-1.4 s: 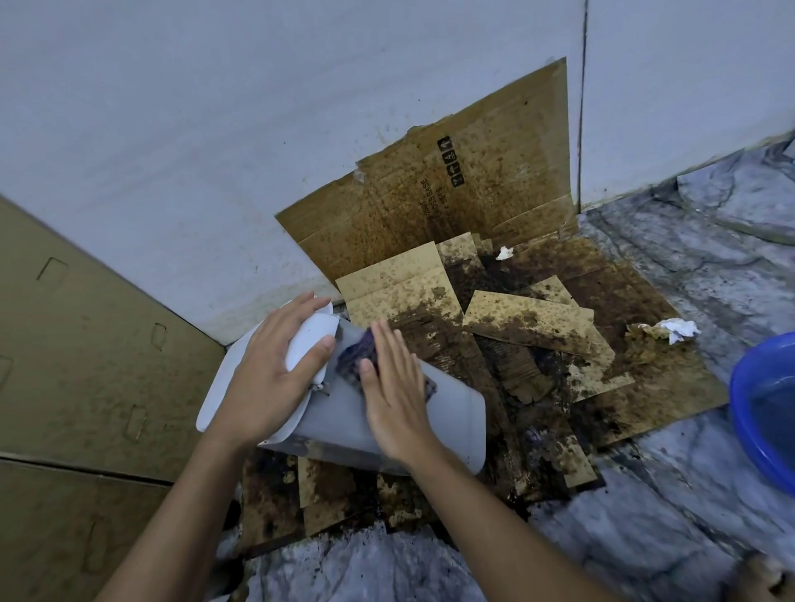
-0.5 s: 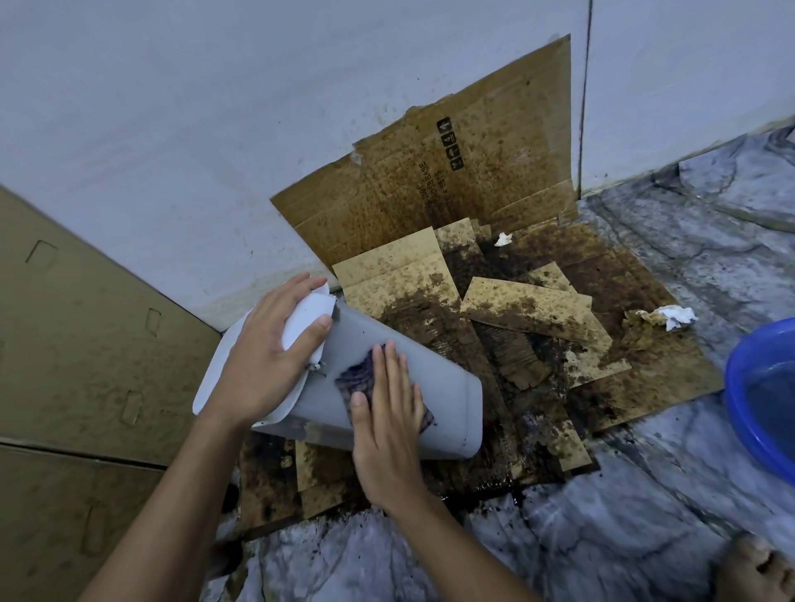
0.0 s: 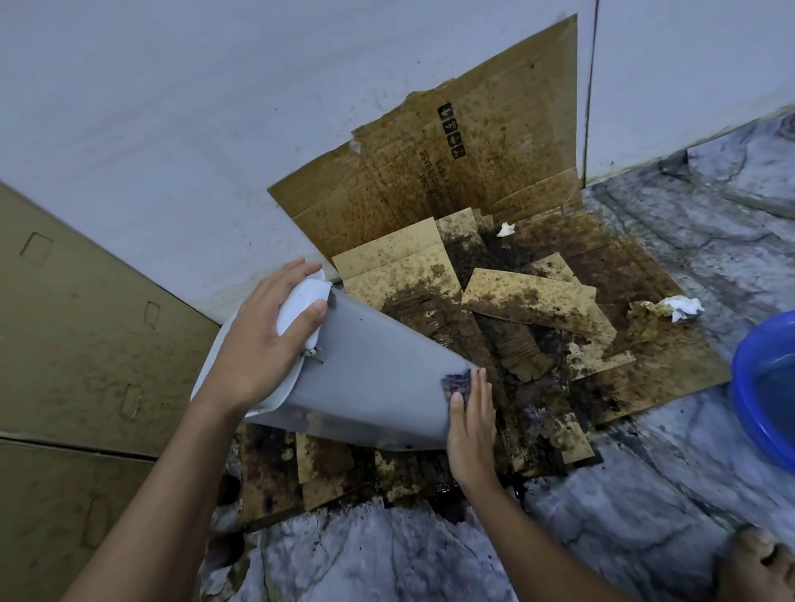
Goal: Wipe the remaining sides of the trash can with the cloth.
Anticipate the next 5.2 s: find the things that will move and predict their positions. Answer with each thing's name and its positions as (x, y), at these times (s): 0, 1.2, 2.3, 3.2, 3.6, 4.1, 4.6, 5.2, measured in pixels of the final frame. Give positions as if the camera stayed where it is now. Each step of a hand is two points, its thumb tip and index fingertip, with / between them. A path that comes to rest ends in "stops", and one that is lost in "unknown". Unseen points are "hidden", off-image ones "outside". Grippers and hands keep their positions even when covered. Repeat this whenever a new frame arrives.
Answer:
grey pedal trash can with white lid: (338, 370) (333, 377) (323, 399) (355, 397) (398, 412) (392, 414) (385, 405) (382, 402)
purple checkered cloth: (457, 387) (454, 384) (361, 336) (401, 314) (442, 354) (452, 358) (459, 354) (467, 355)
left hand: (318, 298)/(321, 265) (303, 301)/(308, 266) (322, 302)/(321, 266) (358, 284)/(372, 254) (393, 341)/(400, 308) (383, 348)/(388, 319) (311, 342)/(306, 313) (312, 356)/(308, 321)
right hand: (459, 392)/(476, 365) (453, 387)/(472, 361) (355, 346)/(375, 301) (399, 277)/(389, 226) (427, 329)/(417, 280) (450, 344)/(437, 291) (475, 349)/(485, 299) (469, 376)/(493, 316)

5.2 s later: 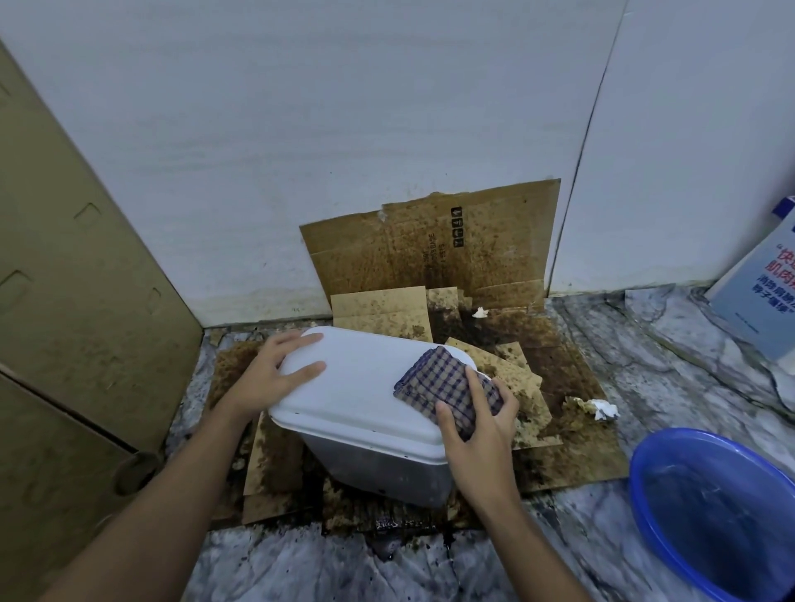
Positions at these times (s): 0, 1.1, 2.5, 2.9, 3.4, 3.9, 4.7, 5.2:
grey pedal trash can with white lid: (370, 412) (401, 404) (398, 413) (406, 422) (410, 410) (410, 410) (400, 401) (398, 397)
purple checkered cloth: (443, 389) (449, 319) (457, 319) (405, 301) (398, 308) (388, 306) (438, 398) (436, 401)
left hand: (322, 364)/(323, 337) (349, 417)/(326, 388) (391, 364)/(392, 328) (380, 382)/(360, 345) (385, 396)/(360, 360) (371, 381)/(355, 351) (392, 391)/(375, 355) (396, 392)/(367, 357)
right hand: (443, 404)/(467, 365) (458, 325)/(449, 297) (426, 356)/(470, 317) (409, 340)/(421, 296) (406, 345)/(410, 307) (387, 309)/(384, 293) (436, 411)/(429, 385) (435, 413)/(442, 373)

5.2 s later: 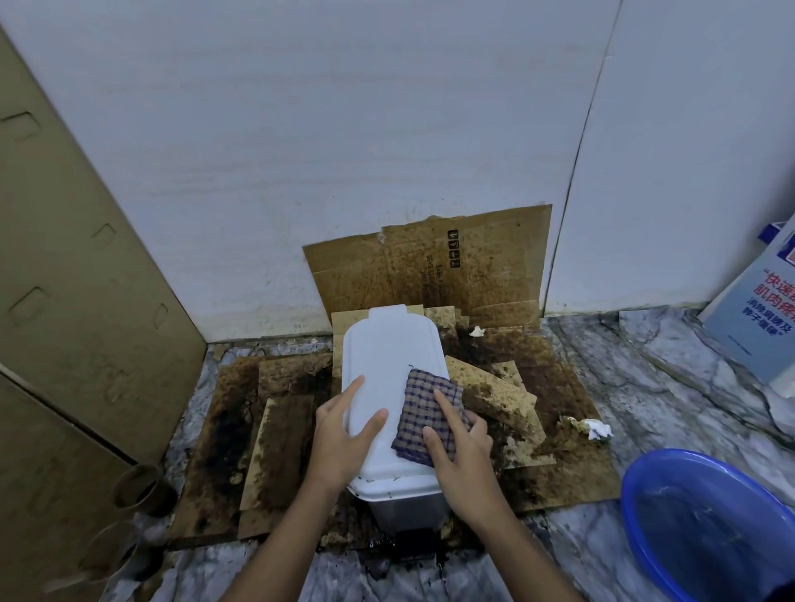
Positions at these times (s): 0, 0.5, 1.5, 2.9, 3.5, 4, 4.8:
grey pedal trash can with white lid: (390, 412) (389, 414) (389, 416) (352, 416) (371, 438) (352, 431) (351, 427)
purple checkered cloth: (426, 416) (417, 390) (424, 428) (404, 378) (420, 395) (419, 444) (429, 400)
left hand: (387, 407)/(362, 373) (383, 408)/(363, 375) (381, 408)/(362, 377) (368, 421)/(301, 403) (393, 379)/(389, 349) (418, 392)/(415, 361) (409, 397)/(413, 368)
right hand: (425, 427)/(432, 389) (410, 390)/(416, 353) (417, 433)/(426, 387) (384, 378)/(376, 357) (422, 382)/(425, 356) (425, 437)/(450, 414) (442, 389)/(439, 375)

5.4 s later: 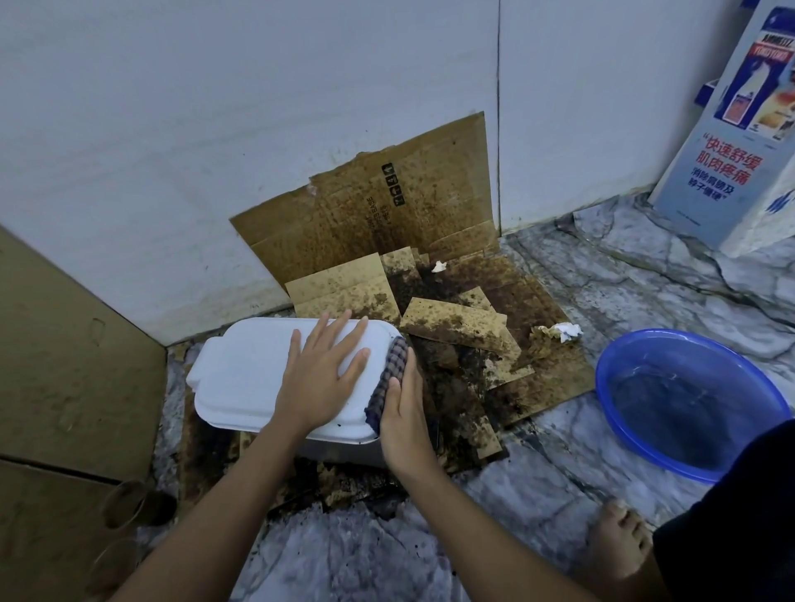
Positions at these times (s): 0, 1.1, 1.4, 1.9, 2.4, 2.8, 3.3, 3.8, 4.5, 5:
grey pedal trash can with white lid: (311, 392) (311, 392) (311, 391) (308, 388) (309, 390) (303, 384) (276, 383) (271, 370) stops
purple checkered cloth: (388, 382) (392, 364) (381, 406) (380, 401) (391, 351) (372, 348) (308, 331) (308, 358) (323, 370) (352, 376)
left hand: (363, 347)/(363, 317) (363, 350)/(362, 319) (363, 350)/(363, 319) (362, 348)/(361, 318) (365, 347)/(363, 318) (345, 336)/(347, 313) (279, 317)/(285, 296) (269, 325)/(269, 292) (249, 331)/(252, 297) (254, 327)/(256, 296)
right hand: (393, 373)/(410, 345) (394, 357)/(407, 330) (385, 406)/(407, 371) (389, 398)/(405, 367) (397, 342)/(406, 324) (380, 330)/(391, 315) (310, 317)/(325, 295) (302, 349)/(315, 315) (324, 361)/(335, 331) (356, 365)/(362, 348)

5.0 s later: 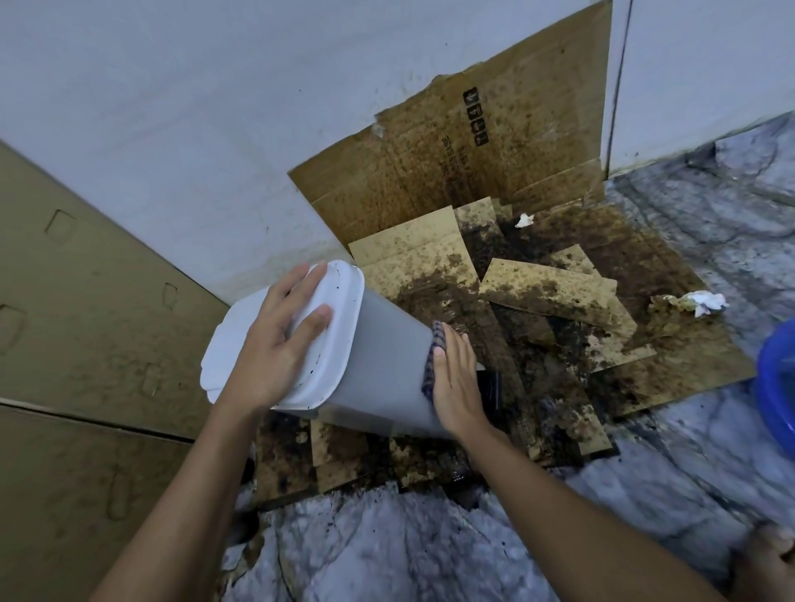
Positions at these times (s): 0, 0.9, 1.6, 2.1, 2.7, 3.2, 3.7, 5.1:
grey pedal trash can with white lid: (354, 357) (349, 357) (347, 362) (338, 361) (350, 358) (346, 361) (349, 362) (378, 379)
purple checkered cloth: (435, 357) (425, 358) (358, 325) (348, 352) (435, 392) (365, 360) (378, 348) (460, 314)
left hand: (325, 305)/(324, 266) (311, 310)/(313, 271) (317, 310)/(321, 269) (314, 310)/(315, 269) (318, 306)/(320, 266) (325, 308)/(326, 268) (332, 309)/(330, 270) (348, 350)/(335, 324)
right hand: (441, 346)/(445, 324) (432, 346)/(434, 321) (367, 309)/(369, 274) (354, 351)/(373, 307) (445, 388)/(458, 358) (373, 357)/(387, 312) (380, 334)/(385, 298) (443, 271)/(422, 282)

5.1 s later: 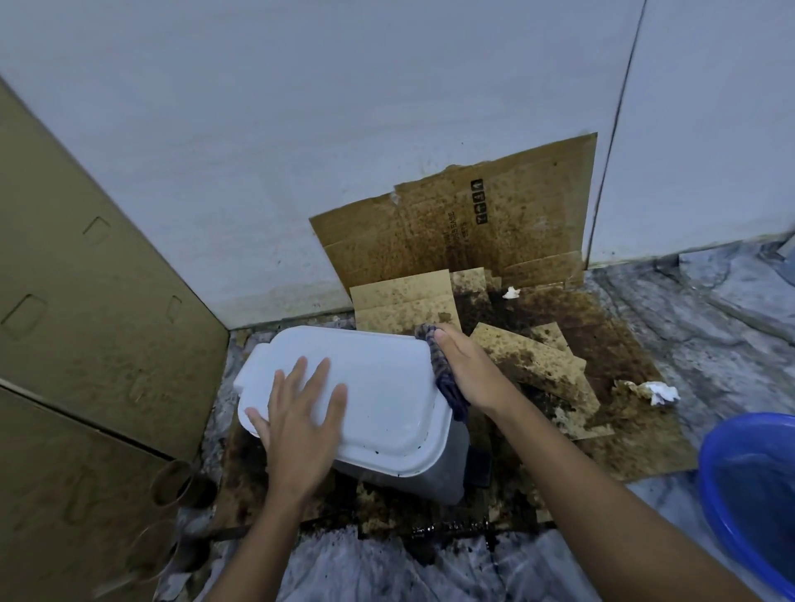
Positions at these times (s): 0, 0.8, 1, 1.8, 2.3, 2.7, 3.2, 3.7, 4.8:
grey pedal trash can with white lid: (363, 416) (379, 414) (377, 413) (378, 412) (379, 409) (380, 415) (378, 410) (375, 417) (396, 407)
purple checkered cloth: (442, 369) (462, 365) (460, 374) (445, 437) (448, 424) (458, 371) (450, 427) (462, 381) (464, 380)
left hand: (342, 385)/(333, 360) (366, 390)/(354, 363) (366, 390)/(354, 364) (366, 389)/(354, 364) (365, 385)/(354, 362) (366, 386)/(354, 361) (365, 388)/(354, 363) (361, 390)/(345, 369) (368, 375)/(310, 359)
right hand: (434, 330)/(414, 336) (447, 336)/(434, 332) (463, 347)/(448, 336) (462, 422)/(474, 385) (467, 413)/(470, 378) (470, 344)/(458, 326) (464, 411)/(469, 373) (467, 349)/(455, 331) (444, 350)/(439, 349)

